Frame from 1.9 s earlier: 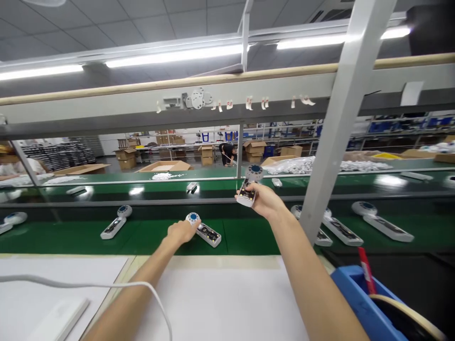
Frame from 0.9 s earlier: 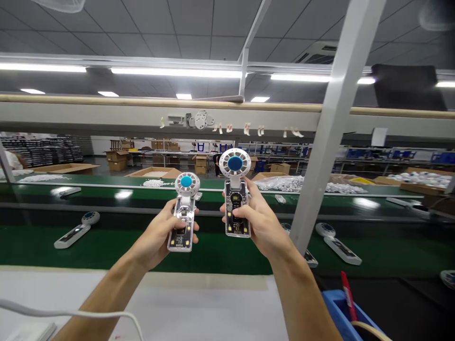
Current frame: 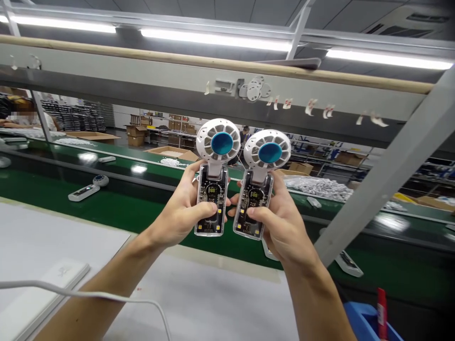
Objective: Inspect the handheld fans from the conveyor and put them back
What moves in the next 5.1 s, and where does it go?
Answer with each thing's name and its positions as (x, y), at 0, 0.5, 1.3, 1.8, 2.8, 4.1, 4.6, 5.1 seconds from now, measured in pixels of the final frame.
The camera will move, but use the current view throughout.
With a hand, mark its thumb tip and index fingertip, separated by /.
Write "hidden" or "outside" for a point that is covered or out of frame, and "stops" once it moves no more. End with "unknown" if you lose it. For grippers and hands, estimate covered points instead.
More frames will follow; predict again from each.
white handheld fan with blue center: (259, 185) (254, 185) (257, 186) (252, 189) hidden (192, 224) stops
white handheld fan with blue center: (214, 178) (205, 177) (203, 179) (194, 178) (164, 187) (165, 210) (138, 215) (138, 215)
white handheld fan with blue center: (269, 248) (269, 248) (269, 248) (269, 248) (269, 248) (269, 248) (166, 217) (182, 185)
white handheld fan with blue center: (435, 282) (435, 282) (435, 282) (435, 282) (435, 282) (198, 220) (215, 201) (233, 183)
left hand: (223, 203)/(211, 163) (220, 201)/(209, 163) (221, 205)/(211, 169) (218, 203)/(210, 167) (191, 177)/(183, 178) (181, 211)/(175, 209) (178, 217)/(172, 209) (193, 189)/(188, 180)
right hand: (245, 206)/(257, 165) (245, 207)/(254, 166) (249, 206)/(252, 171) (246, 205)/(248, 171) unknown

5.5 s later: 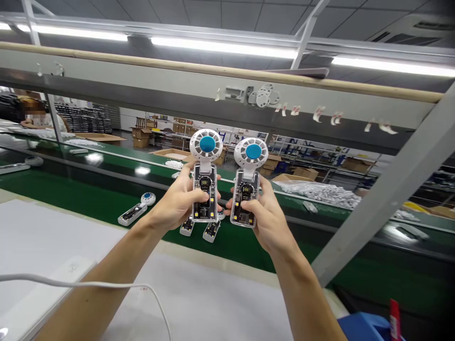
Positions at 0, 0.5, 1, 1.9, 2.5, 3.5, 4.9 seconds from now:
white handheld fan with blue center: (205, 175) (210, 177) (211, 178) (207, 177) (209, 176) (201, 178) (192, 218)
white handheld fan with blue center: (247, 183) (238, 183) hidden hidden hidden hidden (239, 234)
left hand: (214, 194)/(206, 164) (218, 197)/(208, 164) (219, 198)/(210, 165) (215, 198)/(208, 167) (218, 198)/(210, 167) (216, 190)/(207, 166) (197, 208)/(192, 207)

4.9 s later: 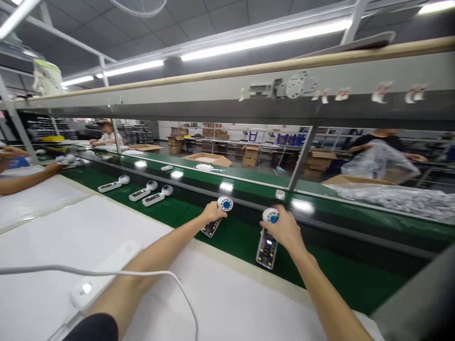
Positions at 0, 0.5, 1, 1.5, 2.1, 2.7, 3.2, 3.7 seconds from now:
white handheld fan with blue center: (217, 216) (188, 199) stops
white handheld fan with blue center: (268, 238) (232, 221) stops
white handheld fan with blue center: (157, 195) (151, 191) (178, 186) (239, 174) (289, 197) (279, 196) (283, 201) (283, 198)
left hand: (226, 210)/(221, 209) (175, 191)/(171, 188) unknown

